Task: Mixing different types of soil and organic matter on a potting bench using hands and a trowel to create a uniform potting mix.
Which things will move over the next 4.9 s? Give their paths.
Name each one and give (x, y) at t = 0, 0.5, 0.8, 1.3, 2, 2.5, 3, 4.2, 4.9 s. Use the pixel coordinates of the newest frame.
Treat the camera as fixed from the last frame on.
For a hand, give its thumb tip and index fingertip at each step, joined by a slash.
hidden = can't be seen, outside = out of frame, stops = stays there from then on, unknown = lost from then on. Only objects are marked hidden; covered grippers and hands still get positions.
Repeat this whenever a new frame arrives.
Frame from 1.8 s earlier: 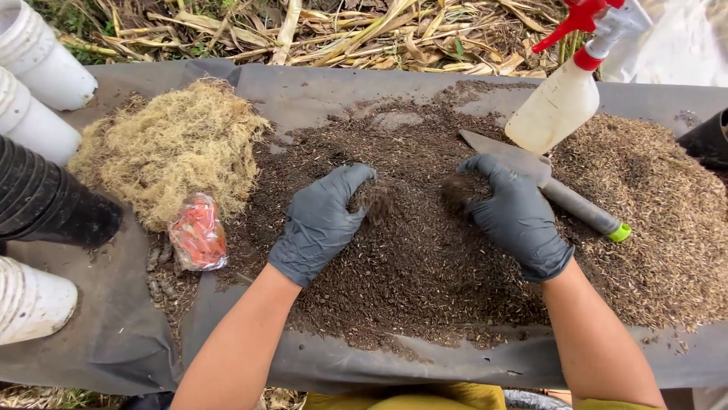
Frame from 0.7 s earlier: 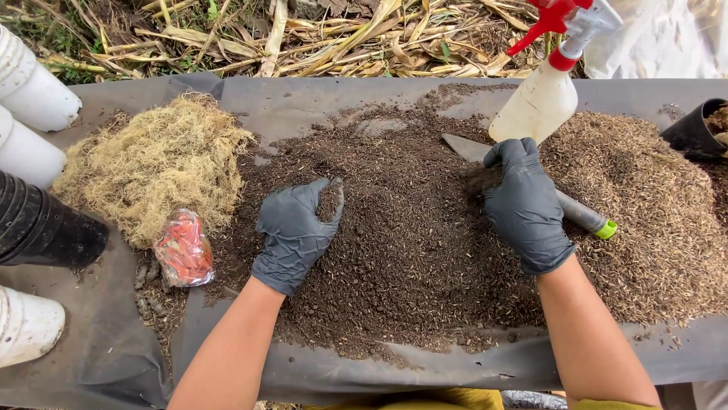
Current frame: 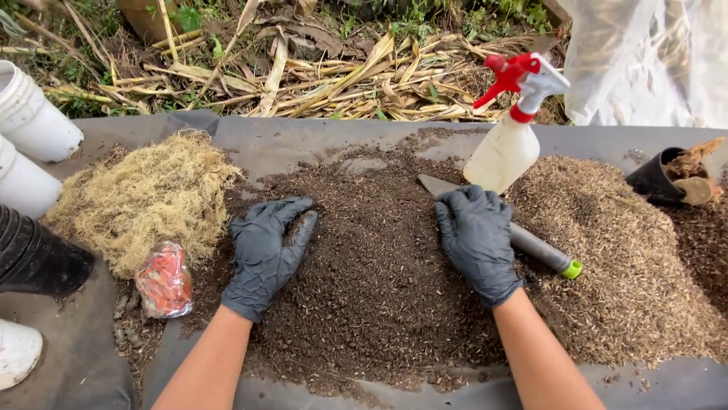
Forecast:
left hand: (312, 213)/(304, 216) (318, 221)/(311, 221) (317, 234)/(309, 216) (332, 224)/(308, 185) (346, 176)/(342, 186) (301, 167)/(292, 186) (203, 190)/(187, 165) (345, 306)/(353, 212) (344, 265)/(340, 227)
right hand: (440, 207)/(444, 206) (434, 206)/(433, 209) (433, 209)/(433, 211) (431, 207)/(431, 187) (434, 203)/(440, 186) (477, 212)/(480, 201) (481, 218)/(490, 205) (380, 294)/(376, 205) (400, 210)/(415, 199)

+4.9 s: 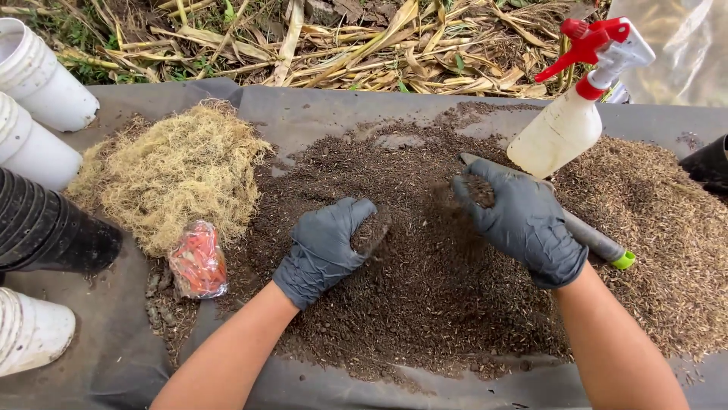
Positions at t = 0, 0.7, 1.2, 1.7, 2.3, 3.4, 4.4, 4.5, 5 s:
metal trowel with gray and green handle: (557, 211) (557, 211) (557, 211) (557, 211) (557, 211) (558, 190) (532, 187) (535, 190) (505, 124)
left hand: (383, 249)/(378, 209) (359, 210)/(364, 182) (339, 199)/(344, 171) (338, 194)/(348, 170) (315, 178)/(346, 175) (365, 219)/(351, 172) (354, 211)/(343, 161) stops
right hand: (452, 194)/(465, 182) (470, 231)/(452, 201) (411, 348)/(375, 335) (412, 227)/(392, 198) (332, 283)/(312, 286) (558, 199)/(566, 198) (548, 214)/(554, 198) (554, 216)/(560, 197) (513, 131)/(515, 150)

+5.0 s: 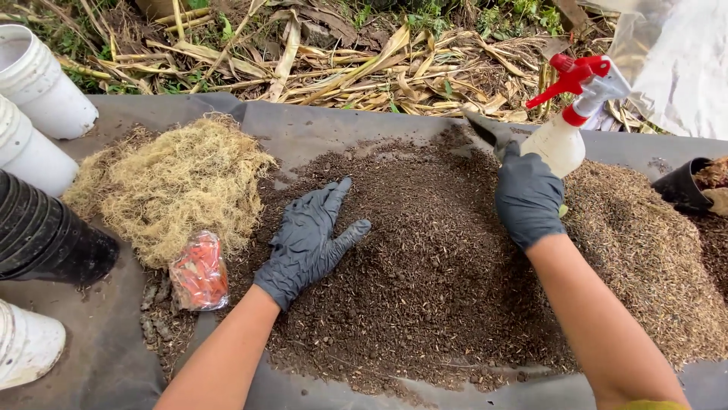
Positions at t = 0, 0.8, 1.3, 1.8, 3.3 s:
metal trowel with gray and green handle: (503, 146) (471, 200) (426, 154) (412, 187) (592, 252)
left hand: (363, 224)/(348, 177) (368, 229)/(336, 173) (340, 198)/(301, 174) (335, 205)/(317, 164) (384, 244)/(407, 187)
right hand: (510, 153)/(511, 170) (491, 222)/(484, 199) (441, 167)/(430, 147) (433, 202)/(419, 184) (474, 205)/(467, 182)

